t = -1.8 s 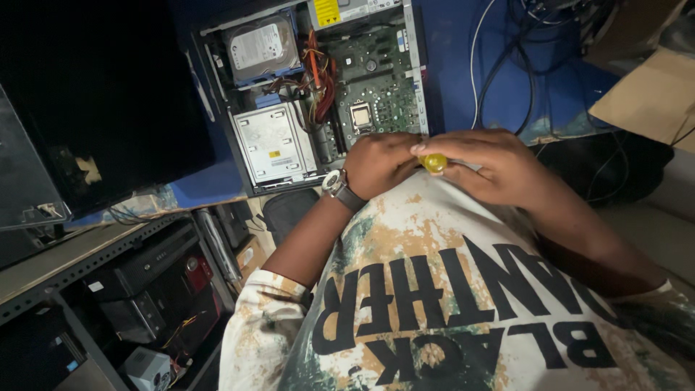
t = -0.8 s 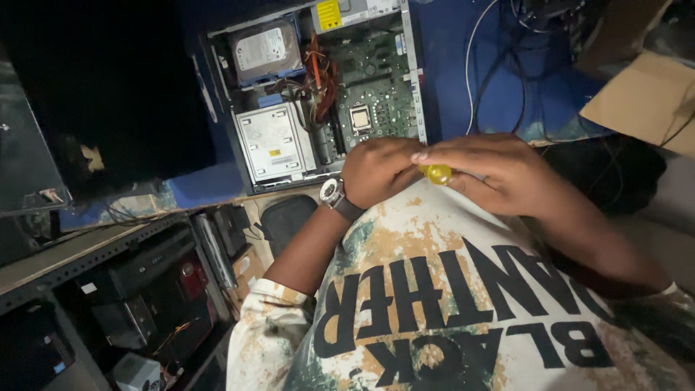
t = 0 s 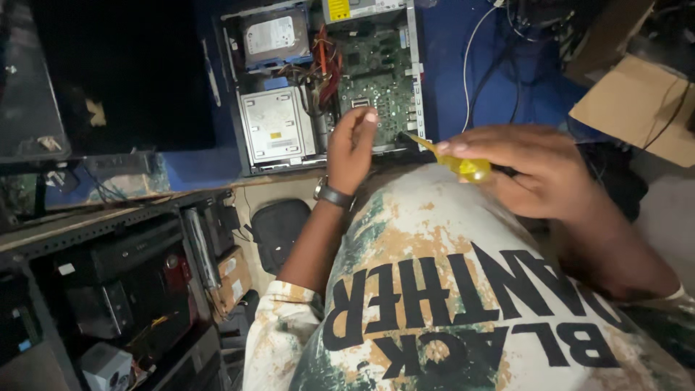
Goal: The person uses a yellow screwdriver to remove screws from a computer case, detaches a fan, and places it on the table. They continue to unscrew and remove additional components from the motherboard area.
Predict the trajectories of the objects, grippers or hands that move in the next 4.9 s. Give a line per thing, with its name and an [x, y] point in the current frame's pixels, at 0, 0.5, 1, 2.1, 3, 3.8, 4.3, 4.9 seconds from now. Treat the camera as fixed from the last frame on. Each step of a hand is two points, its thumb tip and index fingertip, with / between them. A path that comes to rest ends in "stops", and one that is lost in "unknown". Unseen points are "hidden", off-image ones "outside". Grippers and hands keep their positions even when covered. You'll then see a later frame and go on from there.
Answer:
yellow screwdriver: [454, 162] [458, 172] [484, 150] [495, 147] [483, 79] [434, 51] [435, 54] [440, 42]
left hand: [377, 124]/[380, 119] [383, 126]/[393, 128] [285, 123]/[283, 115] [46, 94]/[40, 96] [217, 129]/[220, 94] [426, 71]/[438, 64] [429, 73]/[440, 68] [430, 72]/[434, 65]
right hand: [469, 172]/[459, 148] [479, 183]/[481, 155] [512, 165]/[522, 130] [519, 168]/[551, 140] [512, 99]/[540, 62] [441, 65]/[451, 32] [442, 69]/[452, 36] [446, 40]/[439, 42]

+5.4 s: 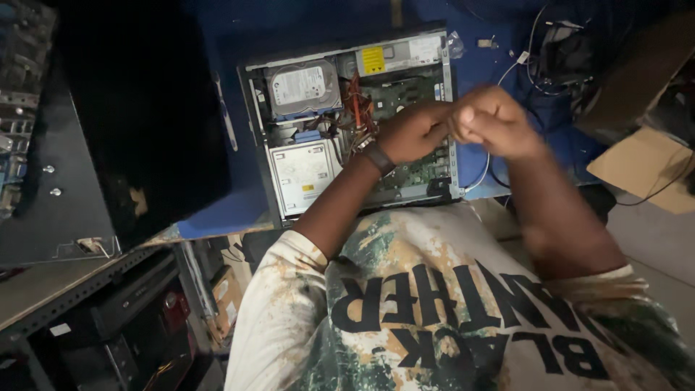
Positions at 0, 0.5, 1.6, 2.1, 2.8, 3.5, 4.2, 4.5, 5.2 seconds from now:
yellow screwdriver: [481, 117] [476, 121] hidden [469, 111] [481, 101] [490, 109] [596, 193] [591, 197] [555, 199]
left hand: [450, 127]/[461, 116] [453, 121]/[458, 105] [456, 121]/[456, 110] [455, 115]/[458, 98] [459, 111]/[459, 95] [410, 123]/[411, 113] [436, 110]/[442, 108] [434, 109]/[441, 106] [424, 113]/[429, 105]
right hand: [465, 108]/[482, 135] [460, 108]/[461, 119] [474, 114]/[462, 116] [466, 112]/[469, 104] [518, 85]/[480, 92] [567, 82]/[506, 117] outside/[674, 234] outside/[661, 234] [685, 216]/[610, 229]

